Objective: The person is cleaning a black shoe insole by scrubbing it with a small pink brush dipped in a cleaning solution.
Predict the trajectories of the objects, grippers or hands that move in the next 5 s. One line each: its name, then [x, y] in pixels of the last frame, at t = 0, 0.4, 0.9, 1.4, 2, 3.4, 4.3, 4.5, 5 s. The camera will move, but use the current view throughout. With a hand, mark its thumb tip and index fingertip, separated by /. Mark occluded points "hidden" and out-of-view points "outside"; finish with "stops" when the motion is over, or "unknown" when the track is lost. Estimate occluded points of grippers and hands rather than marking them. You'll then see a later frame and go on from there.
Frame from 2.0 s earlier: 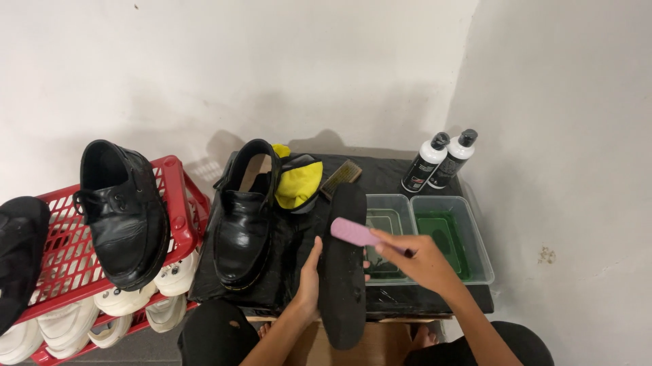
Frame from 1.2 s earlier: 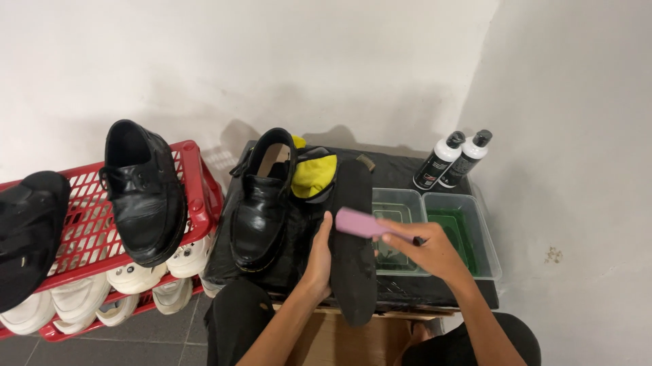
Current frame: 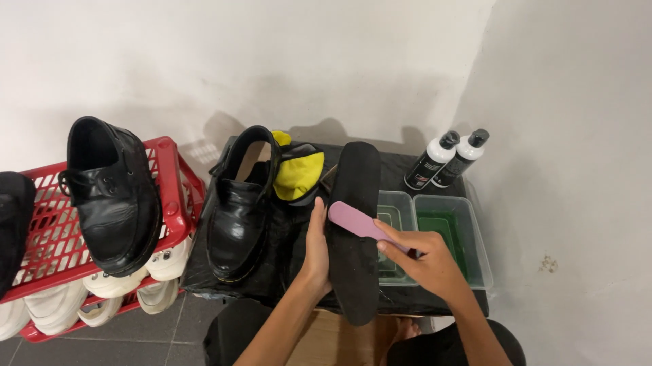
black shoe insole: [354, 236] [334, 241] [332, 248] [327, 248] [324, 251] stops
small pink brush: [364, 225] [345, 223] [352, 212] [357, 223] [348, 240] [344, 228] [341, 236] stops
left hand: [316, 200]/[334, 202] [294, 208]/[328, 196] [304, 213]/[344, 209] [311, 223]/[326, 198] [302, 224]/[318, 202] [300, 225]/[342, 231] [297, 227]/[321, 216] [297, 225]/[334, 222] [298, 226]/[340, 228]
right hand: [382, 248]/[375, 222] [365, 245]/[359, 218] [366, 233]/[362, 204] [372, 240]/[361, 210] [365, 256]/[352, 227] [364, 248]/[354, 219] [357, 254]/[346, 226] stops

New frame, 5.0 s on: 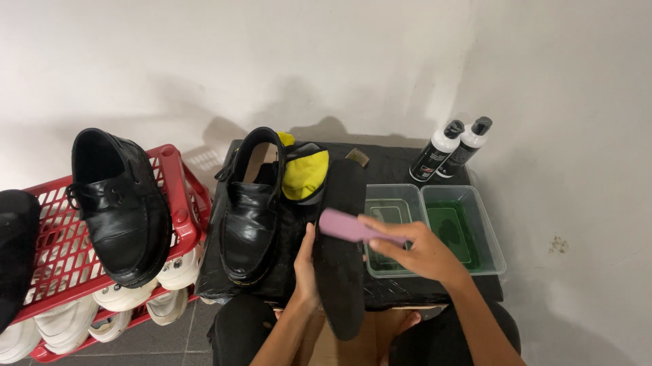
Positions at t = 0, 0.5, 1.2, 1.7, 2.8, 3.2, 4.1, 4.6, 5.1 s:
small pink brush: [356, 229] [352, 231] [348, 243] [352, 231] [348, 252] [348, 234] [353, 232] [356, 229] [357, 236]
left hand: [311, 224]/[352, 223] [301, 226]/[354, 231] [306, 224]/[360, 228] [305, 224]/[364, 234] [308, 223]/[364, 224] [306, 224]/[349, 226] [309, 224]/[356, 229] [309, 225]/[357, 229] [309, 224]/[360, 233]
right hand: [375, 245]/[362, 219] [369, 249]/[357, 222] [368, 258]/[355, 233] [371, 248]/[361, 218] [365, 264]/[349, 241] [366, 251]/[357, 224] [371, 248]/[362, 222] [372, 245]/[365, 220] [378, 250]/[367, 226]

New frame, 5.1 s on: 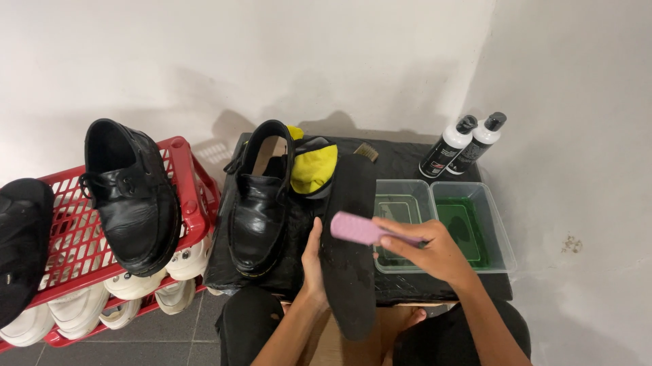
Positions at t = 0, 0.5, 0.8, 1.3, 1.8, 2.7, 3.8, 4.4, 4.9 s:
black shoe insole: [348, 249] [350, 247] [353, 250] [350, 249] [351, 251] [354, 252] [357, 254] [357, 269] [358, 266]
small pink brush: [367, 232] [357, 247] [367, 231] [373, 219] [368, 223] [375, 220] [372, 225] [385, 216] [386, 229]
left hand: [318, 218]/[369, 229] [322, 219]/[361, 230] [325, 221]/[372, 231] [324, 218]/[377, 229] [323, 221]/[375, 229] [330, 221]/[381, 231] [330, 223]/[383, 237] [333, 234]/[382, 239] [335, 233]/[385, 243]
right hand: [387, 245]/[377, 222] [375, 255]/[365, 236] [386, 243]/[377, 221] [391, 235]/[385, 212] [389, 239]/[381, 218] [396, 233]/[387, 212] [395, 238]/[385, 222] [406, 232]/[397, 214] [407, 238]/[395, 229]

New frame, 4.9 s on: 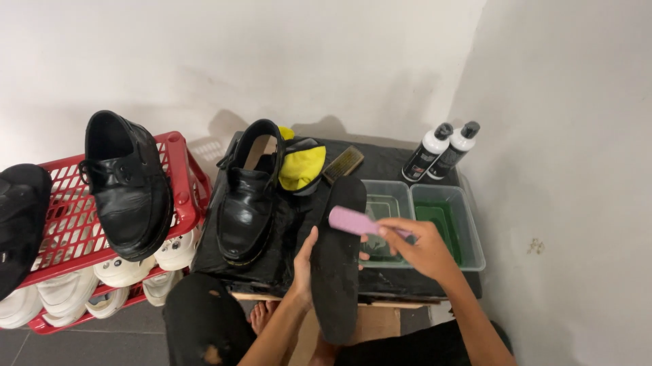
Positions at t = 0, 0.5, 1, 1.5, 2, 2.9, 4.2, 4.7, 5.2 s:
black shoe insole: [337, 259] [339, 255] [330, 268] [324, 281] [327, 283] [319, 213] [323, 219] [318, 221] [317, 225]
small pink brush: [364, 225] [359, 228] [345, 228] [331, 247] [343, 240] [331, 194] [340, 199] [338, 192] [329, 214]
left hand: [316, 227]/[363, 239] [316, 224]/[362, 233] [310, 246]/[351, 245] [302, 260]/[342, 264] [305, 262]/[347, 259] [302, 189]/[329, 192] [306, 184]/[328, 186] [301, 193]/[326, 194] [303, 193]/[326, 194]
right hand: [383, 233]/[372, 225] [368, 234]/[369, 241] [352, 238]/[364, 245] [335, 252]/[352, 265] [347, 247]/[361, 262] [337, 194]/[359, 210] [342, 203]/[360, 214] [348, 204]/[345, 189] [343, 217]/[336, 214]

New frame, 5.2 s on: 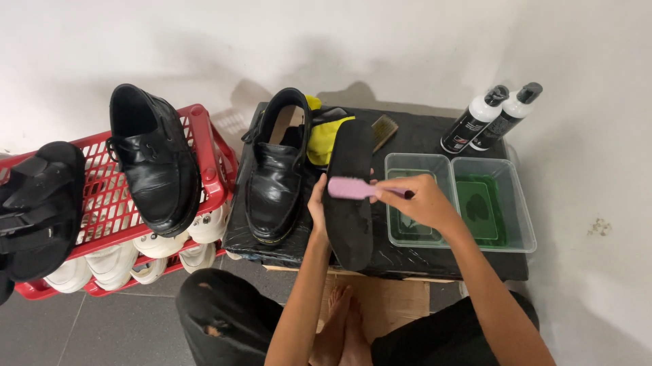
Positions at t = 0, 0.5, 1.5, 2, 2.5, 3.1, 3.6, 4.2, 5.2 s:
small pink brush: [363, 189] [376, 159] [383, 163] [359, 195] [378, 169] [367, 178] [361, 195] [380, 195] [383, 228]
left hand: [333, 167]/[358, 167] [329, 172]/[357, 168] [333, 172]/[358, 171] [331, 178]/[347, 173] [333, 172]/[356, 170] [326, 179]/[350, 178] [325, 174]/[342, 172] [325, 172]/[346, 171] [332, 165]/[356, 167]
right hand: [378, 193]/[370, 189] [389, 168]/[378, 157] [393, 172]/[389, 162] [374, 199]/[366, 191] [392, 179]/[384, 168] [382, 185]/[374, 175] [376, 202]/[368, 192] [397, 203]/[387, 194] [402, 225]/[381, 225]

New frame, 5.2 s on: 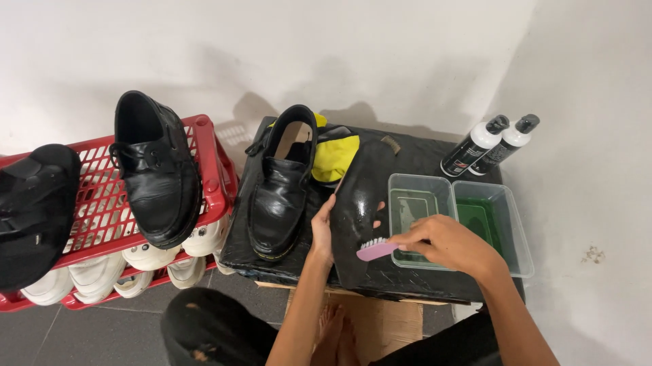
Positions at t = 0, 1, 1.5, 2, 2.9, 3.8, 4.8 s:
black shoe insole: [360, 213] [362, 212] [356, 209] [361, 217] [369, 215] [376, 187] [374, 182]
small pink brush: [387, 247] [383, 238] [415, 188] [427, 177] [436, 168] [411, 185] [404, 170]
left hand: [340, 182]/[362, 185] [335, 189]/[354, 193] [337, 187]/[361, 190] [348, 212]/[351, 184] [353, 231]/[343, 206] [366, 197]/[359, 164] [369, 202]/[363, 182]
right hand: [406, 244]/[385, 243] [401, 235]/[385, 234] [432, 202]/[428, 192] [441, 185]/[438, 168] [454, 181]/[451, 167] [409, 184]/[400, 196] [403, 179]/[397, 181]

